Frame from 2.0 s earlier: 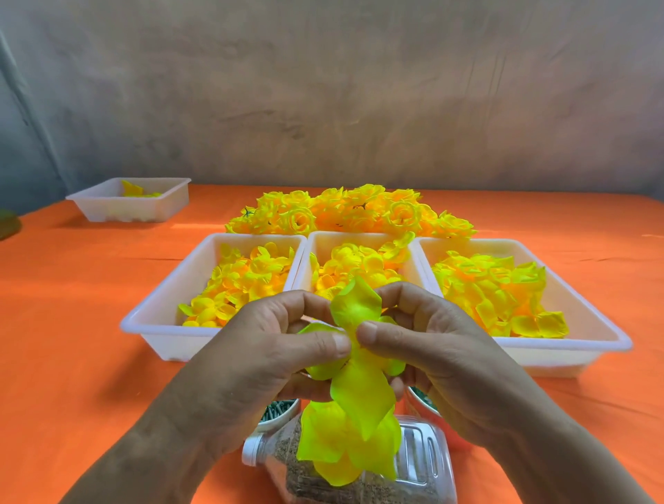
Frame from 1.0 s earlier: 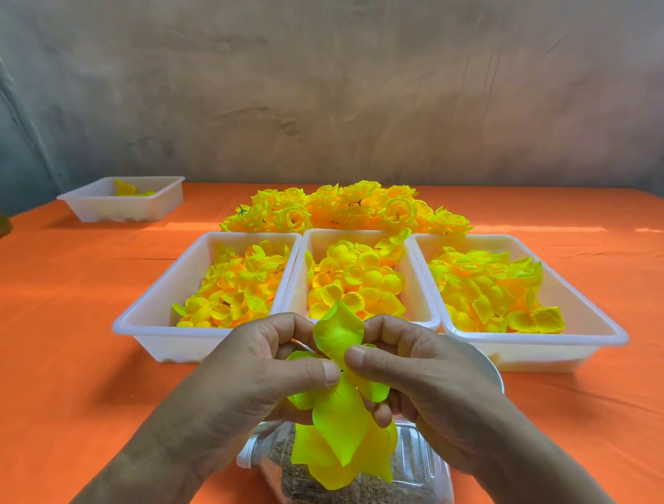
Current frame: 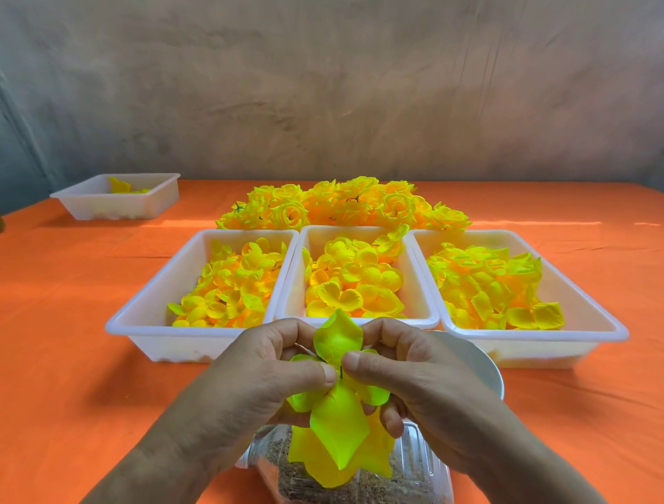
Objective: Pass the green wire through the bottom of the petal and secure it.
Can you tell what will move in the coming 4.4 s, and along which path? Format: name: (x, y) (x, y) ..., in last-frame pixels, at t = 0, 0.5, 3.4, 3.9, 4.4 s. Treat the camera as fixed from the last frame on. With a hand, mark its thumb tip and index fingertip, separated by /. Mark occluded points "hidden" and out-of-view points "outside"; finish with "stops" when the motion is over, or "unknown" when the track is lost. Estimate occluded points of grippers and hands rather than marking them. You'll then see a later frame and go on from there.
yellow fabric rose on green wire: (334, 467) (334, 467) hidden hidden (355, 447)
yellow four-lobed petal layer: (339, 385) (341, 402) hidden hidden (354, 416)
yellow four-lobed petal layer: hidden hidden (467, 243) (486, 232) (407, 274)
left hand: (337, 382)/(346, 360) (342, 405)/(356, 371) unknown
right hand: (334, 365)/(340, 358) (333, 377)/(345, 350) (472, 248)/(483, 244) (501, 228)/(518, 250) (412, 269)/(426, 253)

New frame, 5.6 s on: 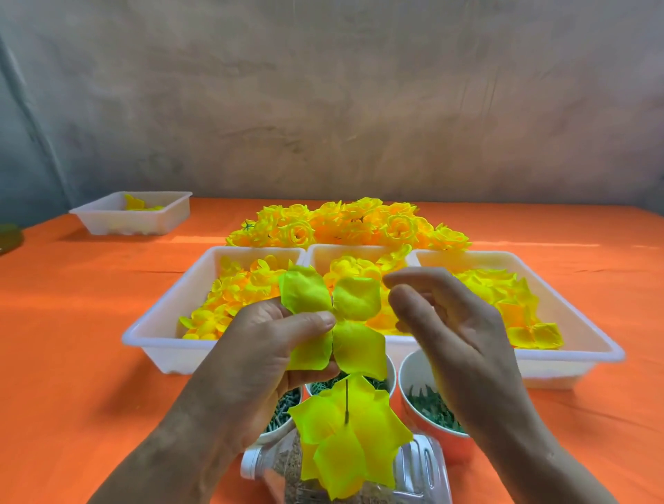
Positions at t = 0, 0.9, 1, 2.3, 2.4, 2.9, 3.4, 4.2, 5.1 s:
yellow fabric rose on green wire: (348, 436) (348, 436) (348, 436) (348, 436) (348, 436) (348, 436) (348, 436) (348, 436) (357, 450)
yellow four-lobed petal layer: (334, 320) (347, 373) (347, 375) (348, 383) (349, 384) (348, 402) (348, 413) (349, 417) (353, 417)
left hand: (349, 344)/(351, 325) (340, 375)/(354, 348) (341, 377)/(355, 350) (344, 387)/(356, 347) (345, 388)/(356, 347) (344, 408)/(356, 368) (341, 408)/(350, 368) (339, 418)/(344, 372) (393, 436)/(380, 406)
right hand: (387, 296)/(375, 283) (348, 368)/(349, 318) (349, 371)/(348, 324) (346, 385)/(348, 335) (345, 387)/(347, 337) (352, 387)/(358, 344) (349, 399)/(359, 353) (358, 404)/(351, 362) (427, 339)/(423, 341)

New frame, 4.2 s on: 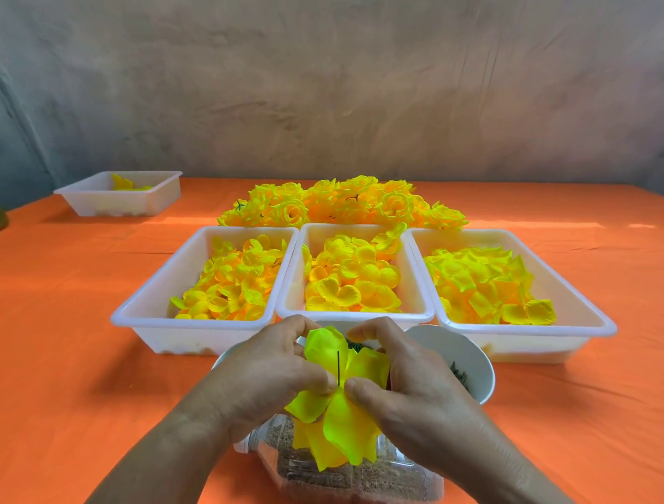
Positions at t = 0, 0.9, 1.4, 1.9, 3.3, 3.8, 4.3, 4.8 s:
yellow fabric rose on green wire: (328, 443) (348, 424) (349, 421) (349, 424) (347, 422) (347, 423) (347, 418) (349, 423)
yellow four-lobed petal layer: (340, 393) (344, 392) (342, 403) stops
green star-shaped plastic calyx: hidden hidden hidden hidden (432, 339) (427, 341) (406, 335) (367, 322)
left hand: (330, 393)/(336, 349) (384, 410)/(371, 382) (375, 423)/(373, 408) (379, 427)/(369, 415) (377, 429)/(370, 394) (379, 428)/(369, 393) stops
right hand: (349, 380)/(343, 339) (421, 315)/(416, 317) (424, 348)/(424, 355) (408, 362)/(391, 373) (432, 357)/(421, 329) (433, 353)/(428, 338) (426, 335)/(420, 322) (348, 354)/(345, 312)

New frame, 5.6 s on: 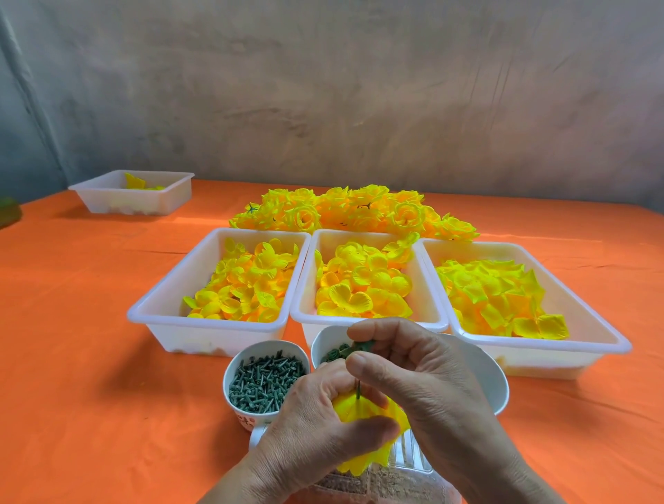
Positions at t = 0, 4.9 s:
left hand: (393, 419)/(388, 388) outside/(275, 483)

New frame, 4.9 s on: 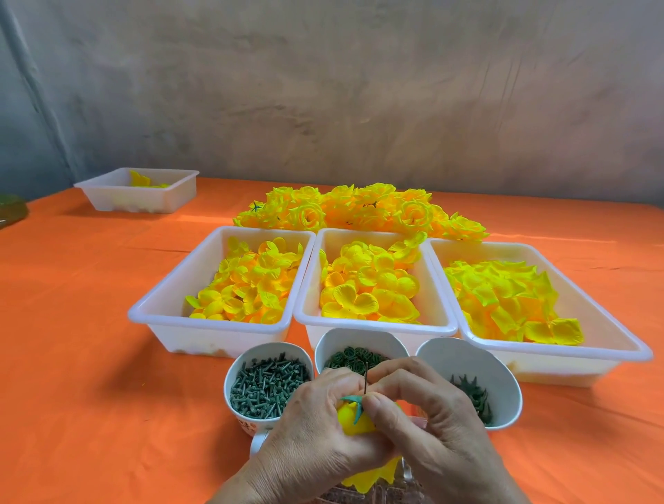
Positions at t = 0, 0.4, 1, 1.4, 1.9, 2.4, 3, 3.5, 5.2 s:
left hand: outside/(276, 492) (401, 426)/(390, 399) (360, 410)/(364, 353) (364, 396)/(346, 394) (370, 395)/(353, 389) (363, 398)/(343, 402) (340, 399)/(318, 406) (350, 407)/(328, 408) (376, 410)/(350, 407)

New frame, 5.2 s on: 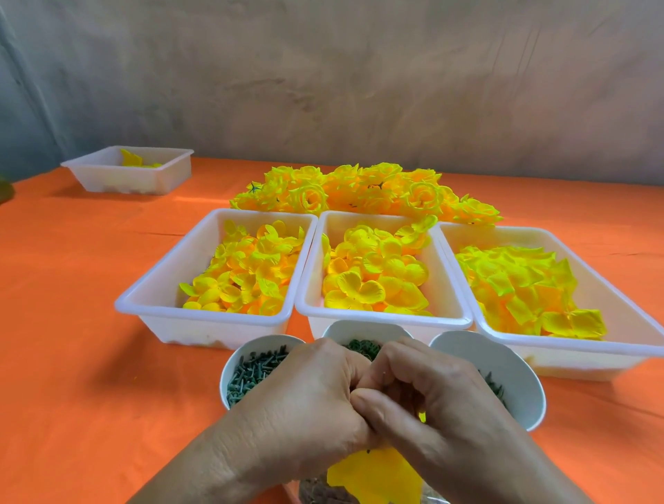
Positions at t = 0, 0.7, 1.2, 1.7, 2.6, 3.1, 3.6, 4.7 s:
yellow fabric rose on green wire: (378, 470) (373, 454) (372, 457) (372, 460) (393, 298) (414, 275) (412, 288) (410, 260)
green star-shaped plastic calyx: hidden (378, 429) (379, 429) (380, 429) (420, 266) hidden hidden hidden
left hand: (389, 420)/(360, 416) (336, 371)/(363, 322) (392, 437)/(406, 400) (355, 387)/(365, 364) (311, 317)/(351, 353) (358, 253)/(393, 276) (373, 274)/(390, 264) (385, 263)/(391, 275)
right hand: (349, 405)/(368, 406) (402, 417)/(372, 401) unknown

